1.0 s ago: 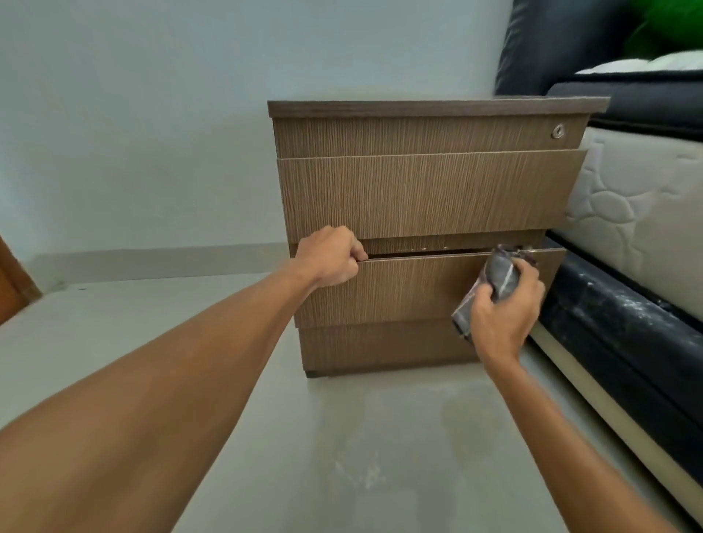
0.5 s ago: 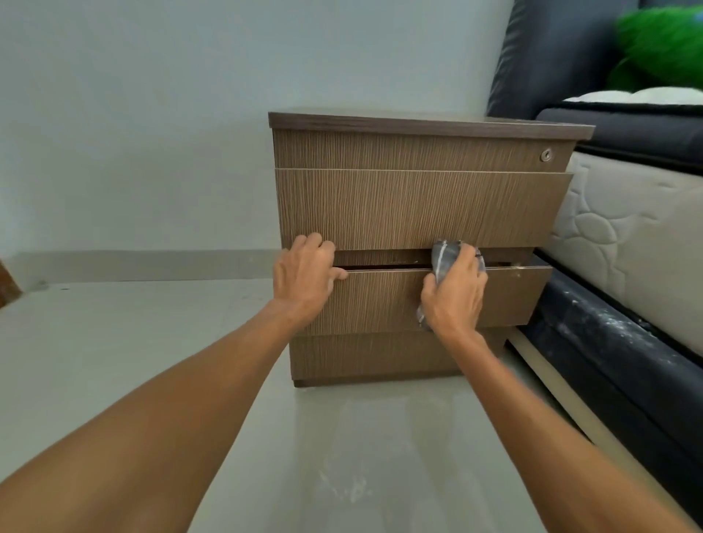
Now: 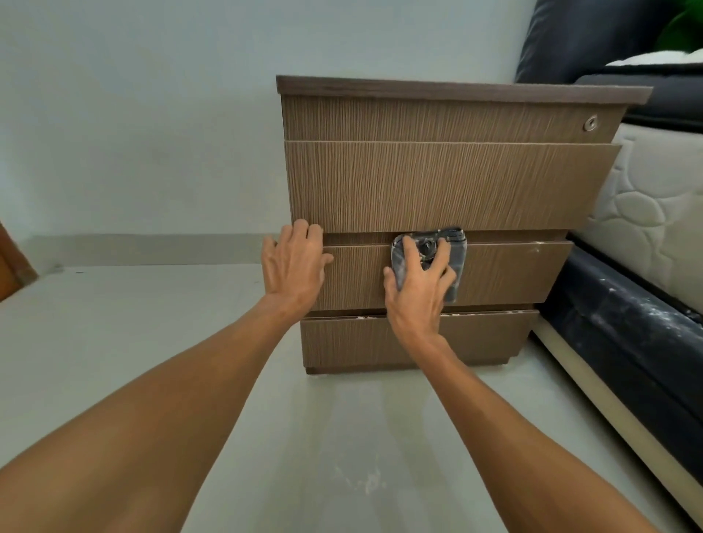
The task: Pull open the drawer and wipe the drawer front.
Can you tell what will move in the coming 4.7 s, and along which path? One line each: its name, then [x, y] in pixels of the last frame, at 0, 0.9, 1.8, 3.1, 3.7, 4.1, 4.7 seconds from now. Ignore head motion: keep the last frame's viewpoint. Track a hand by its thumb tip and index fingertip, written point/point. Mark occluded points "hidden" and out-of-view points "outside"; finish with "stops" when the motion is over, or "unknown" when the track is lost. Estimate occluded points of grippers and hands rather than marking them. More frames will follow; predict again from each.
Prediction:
gray striped rag: [429, 260] [379, 312] [473, 335] [364, 366] [345, 380] [478, 361] [330, 399]
wood-grain drawer: [415, 341] [415, 341] [439, 354] [429, 352] [425, 351] [417, 359] [428, 349]
left hand: [330, 250]/[315, 240] [311, 338]/[313, 320] [351, 333]/[352, 326] [340, 325]/[355, 327] [344, 329]/[353, 325] [344, 330]/[348, 331] [336, 331]/[344, 328]
right hand: [392, 269]/[408, 239] [369, 312]/[376, 279] [446, 361]/[455, 319] [364, 363]/[364, 352] [355, 372]/[347, 356] [479, 349]/[501, 359] [335, 382]/[344, 372]

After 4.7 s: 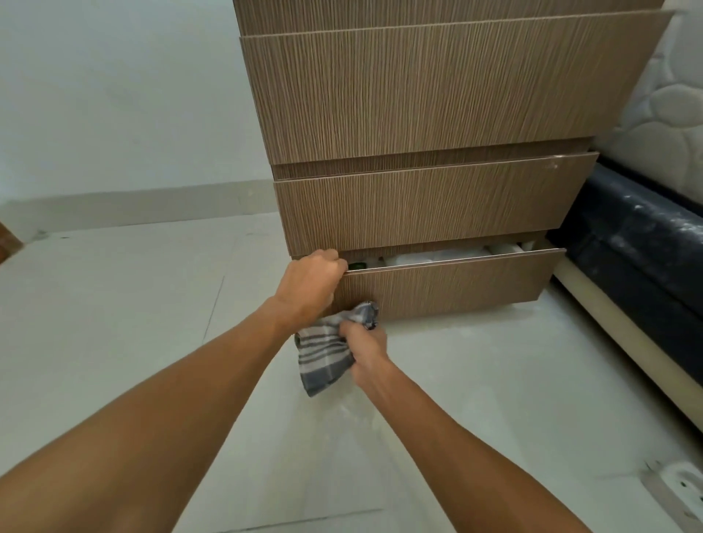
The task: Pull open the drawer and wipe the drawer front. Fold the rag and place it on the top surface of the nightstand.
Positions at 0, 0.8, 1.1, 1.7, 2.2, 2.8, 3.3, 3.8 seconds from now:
gray striped rag: [331, 344] [493, 311] [466, 296] [323, 324] [270, 359] outside outside outside
left hand: [331, 275]/[340, 271] [323, 273]/[343, 265] [332, 268]/[344, 268] [292, 302]/[306, 291] [226, 339]/[244, 349] outside outside outside
right hand: [334, 327]/[344, 317] [495, 310]/[507, 301] [484, 278]/[471, 281] [324, 313]/[327, 308] [286, 344]/[277, 337] outside outside outside

